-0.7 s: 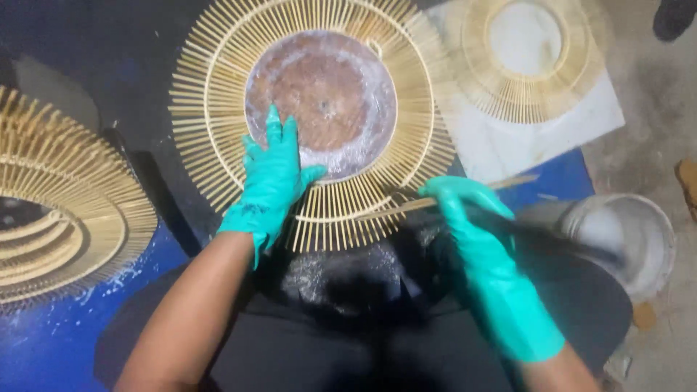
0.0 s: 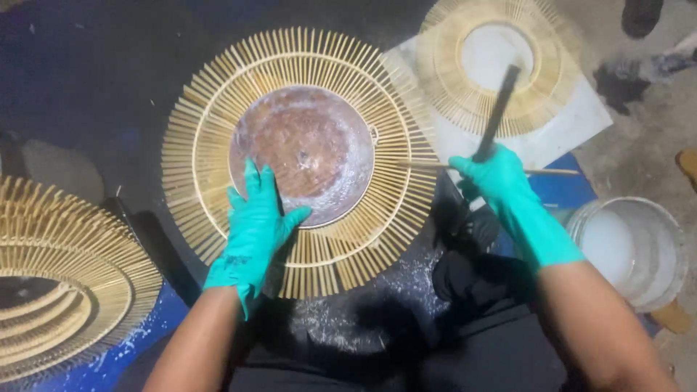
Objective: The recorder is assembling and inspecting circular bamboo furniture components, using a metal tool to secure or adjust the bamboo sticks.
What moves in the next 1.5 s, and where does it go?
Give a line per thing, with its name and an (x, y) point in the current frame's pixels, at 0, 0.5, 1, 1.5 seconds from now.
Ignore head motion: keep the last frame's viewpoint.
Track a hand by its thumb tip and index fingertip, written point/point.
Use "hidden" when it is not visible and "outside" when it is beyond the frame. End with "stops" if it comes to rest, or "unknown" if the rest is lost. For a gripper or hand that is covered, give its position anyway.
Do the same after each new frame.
long dark metal blade tool: (492, 128) (471, 181) (441, 242) (488, 159)
thin bamboo stick: (479, 168) (464, 187) (432, 257) (489, 174)
right hand: (454, 161)/(468, 163) (452, 169)/(458, 162) (441, 233)/(432, 220) (462, 174)/(506, 128)

